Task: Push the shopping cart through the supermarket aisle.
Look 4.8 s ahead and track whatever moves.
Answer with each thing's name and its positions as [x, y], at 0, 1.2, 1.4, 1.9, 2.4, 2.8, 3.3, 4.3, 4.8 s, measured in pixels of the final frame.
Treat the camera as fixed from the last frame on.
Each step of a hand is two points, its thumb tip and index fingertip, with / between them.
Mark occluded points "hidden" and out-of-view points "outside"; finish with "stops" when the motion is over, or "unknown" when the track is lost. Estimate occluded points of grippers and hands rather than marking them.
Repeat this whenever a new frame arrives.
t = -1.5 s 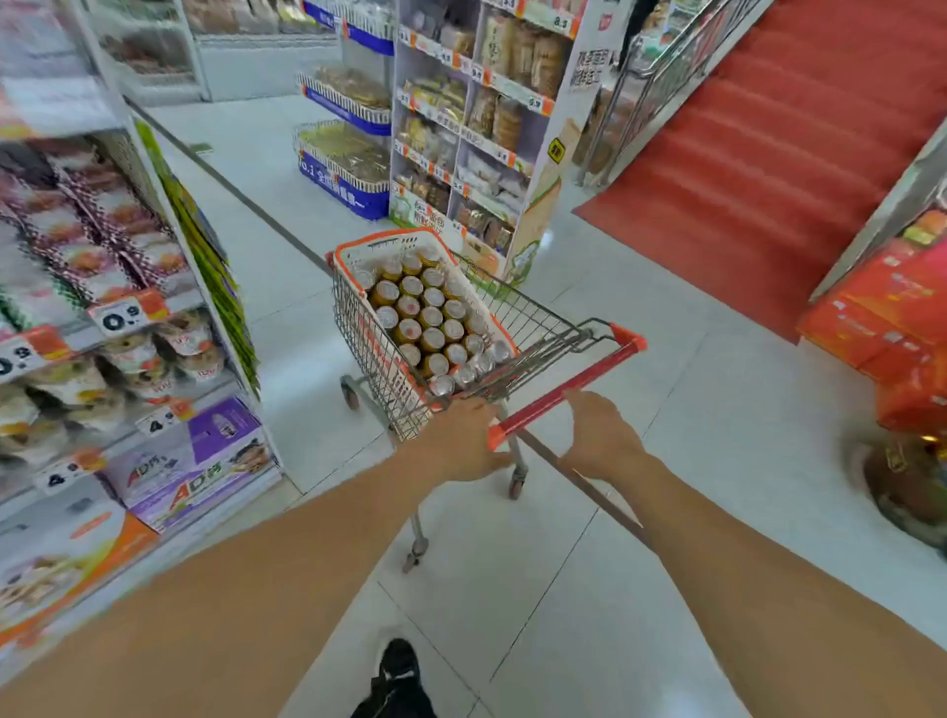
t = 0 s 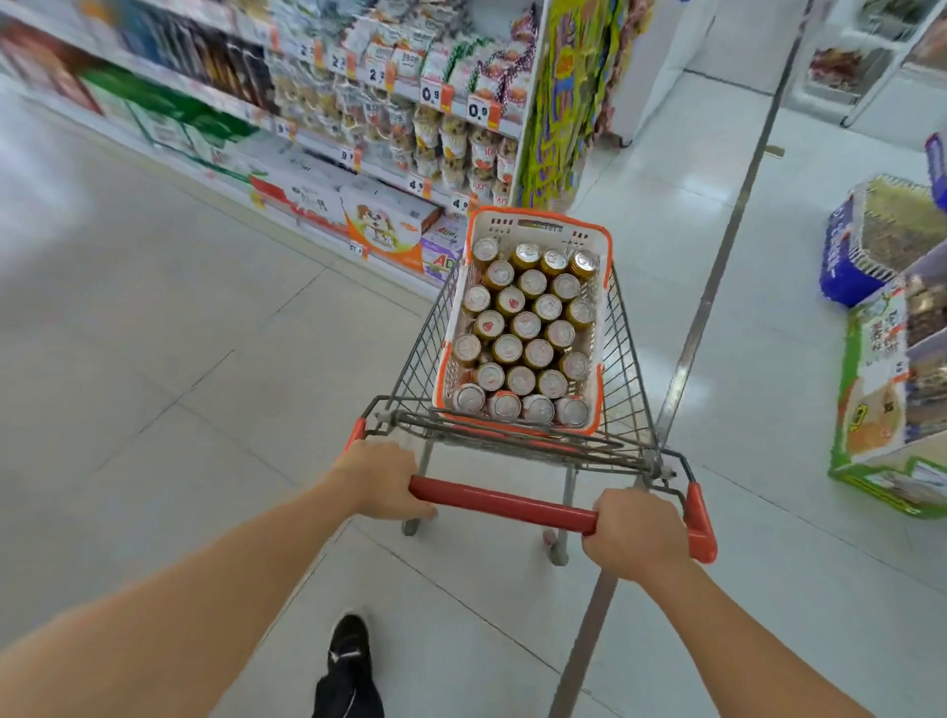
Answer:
metal shopping cart with red handle: [521, 378] [336, 292] [303, 257] [212, 193] [144, 146] [95, 109] [52, 84] [35, 70] [15, 61]
left hand: [437, 510]/[390, 499] [298, 342]/[290, 380] [272, 290]/[270, 322] [181, 183]/[182, 210] [103, 117]/[106, 139] [44, 71]/[45, 87] outside outside outside
right hand: [586, 535]/[602, 531] [446, 278]/[455, 288] [404, 224]/[415, 241] [283, 126]/[302, 145] [201, 75]/[220, 86] [136, 35]/[153, 46] [83, 11]/[99, 23] outside outside

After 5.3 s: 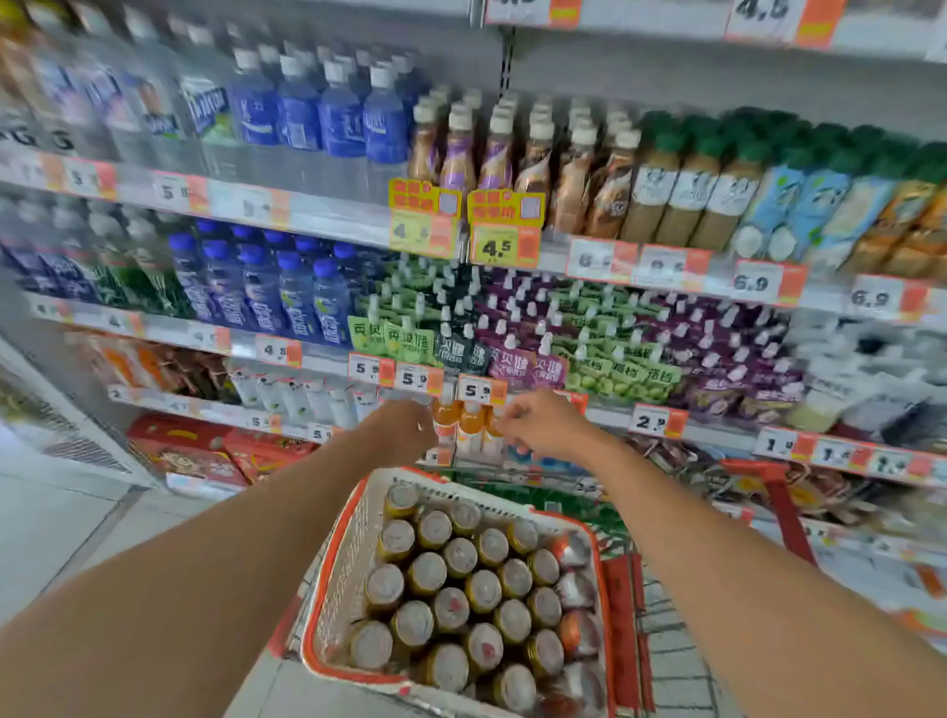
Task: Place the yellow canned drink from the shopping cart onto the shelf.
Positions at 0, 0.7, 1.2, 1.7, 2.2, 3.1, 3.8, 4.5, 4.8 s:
yellow drink can: hidden [397, 508] [417, 440] [575, 141] outside outside outside outside outside
left hand: [430, 428]/[426, 441] [366, 519]/[377, 484] [389, 470]/[427, 429] [548, 195]/[559, 161] outside outside outside outside outside
right hand: [496, 421]/[503, 430] [375, 506]/[402, 513] [405, 428]/[434, 450] [530, 138]/[589, 144] outside outside outside outside outside

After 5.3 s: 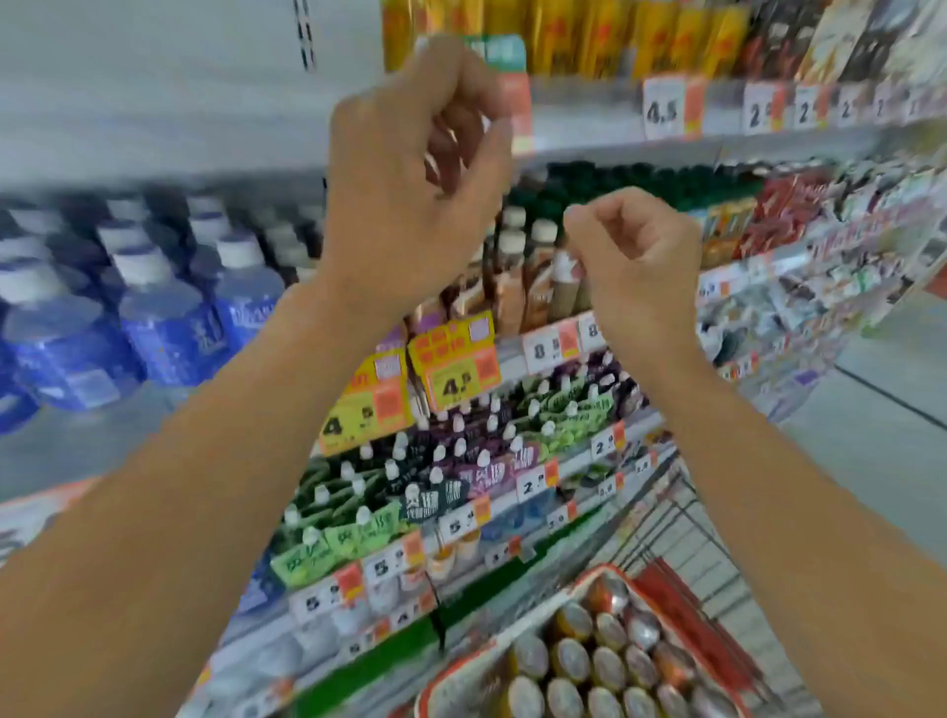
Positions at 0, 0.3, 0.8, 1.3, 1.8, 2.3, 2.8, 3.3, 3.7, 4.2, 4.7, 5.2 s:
yellow drink can: hidden [535, 701] outside [572, 671] [614, 257] outside [366, 82] [354, 57] hidden hidden hidden hidden
yellow drink can: hidden hidden hidden hidden hidden hidden hidden hidden outside outside outside [594, 619]
left hand: [496, 121]/[492, 127] [504, 654]/[495, 638] outside outside/[572, 625] [667, 332]/[580, 203] outside [321, 78]/[325, 66] [337, 45]/[341, 45] [605, 481]/[602, 457] outside outside [613, 666]/[589, 585]
right hand: [573, 208]/[571, 248] [540, 695]/[560, 710] outside [553, 638]/[610, 648] [600, 136]/[641, 197] outside [327, 56]/[341, 20] [313, 2]/outside [607, 449]/[610, 481] outside/[555, 701] outside [576, 566]/[574, 555]

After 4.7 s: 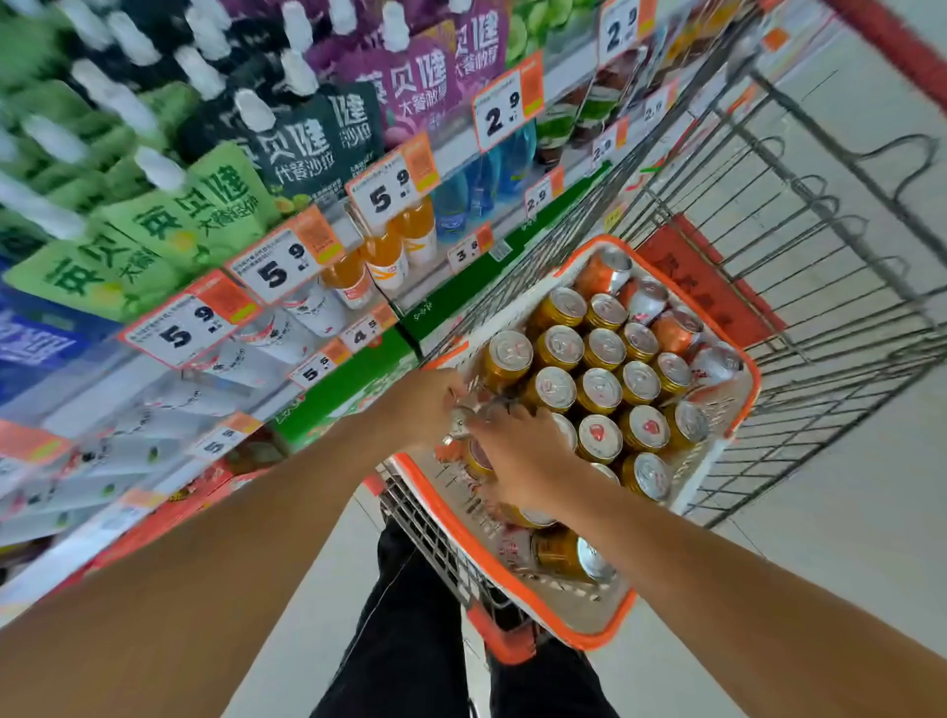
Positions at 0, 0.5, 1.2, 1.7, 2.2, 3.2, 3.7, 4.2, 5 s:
yellow drink can: [525, 512] [525, 512] hidden hidden hidden [533, 494] [566, 355] hidden hidden
left hand: [432, 412]/[463, 396] [763, 204]/[683, 14] unknown
right hand: [488, 487]/[469, 420] outside unknown

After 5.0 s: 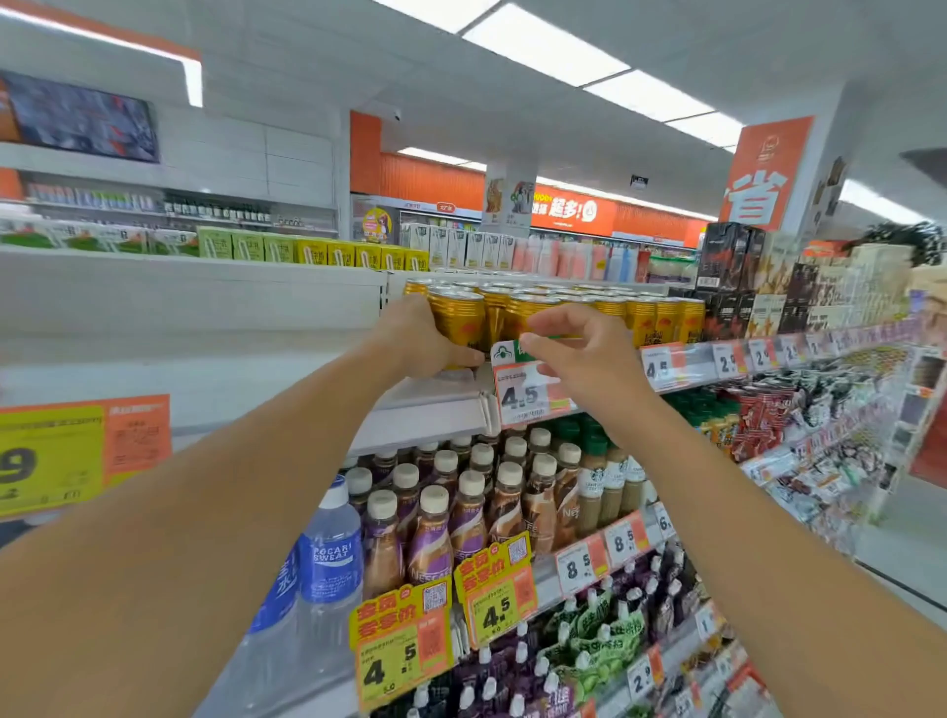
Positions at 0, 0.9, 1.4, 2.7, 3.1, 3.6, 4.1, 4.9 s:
yellow drink can: [459, 326] [481, 326] stops
yellow drink can: hidden hidden outside [826, 615] [721, 405] [705, 297] [656, 253] [628, 264]
left hand: [488, 354]/[444, 343] [483, 329]/[475, 307] outside [824, 693]/[745, 569] [753, 468]/[724, 448] [735, 347]/[698, 332] [622, 270]/[614, 262] [595, 285]/[592, 290]
right hand: [522, 330]/[527, 324] [571, 434]/[571, 431] outside [804, 645]/[785, 570] [712, 425]/[691, 399] [687, 298]/[683, 289] [636, 246]/[653, 241] [619, 269]/[626, 237]

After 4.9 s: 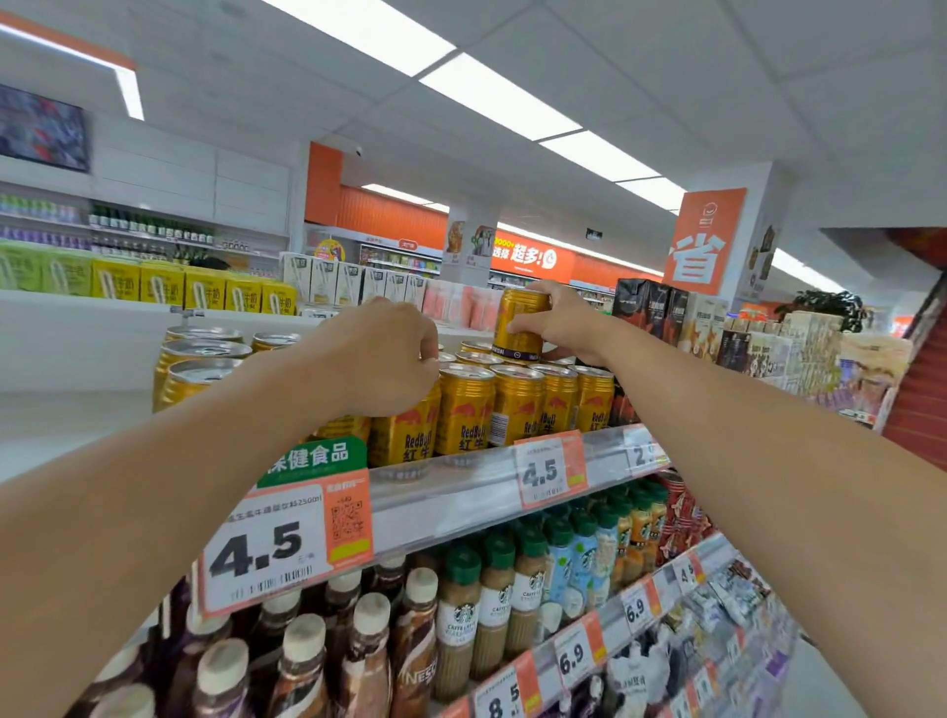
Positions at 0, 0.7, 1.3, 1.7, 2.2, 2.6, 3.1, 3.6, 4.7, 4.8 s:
yellow drink can: outside outside outside outside outside outside [600, 424] [603, 301] [561, 327] [563, 326]
left hand: [441, 356]/[442, 361] outside outside outside outside outside [639, 495]/[568, 421] [552, 394]/[522, 325] [521, 321]/[536, 289] [519, 323]/[536, 285]
right hand: [505, 329]/[522, 288] outside outside outside outside outside/[623, 656] [527, 378]/[574, 388] [575, 300]/[604, 256] [545, 324]/[549, 305] [549, 322]/[550, 304]

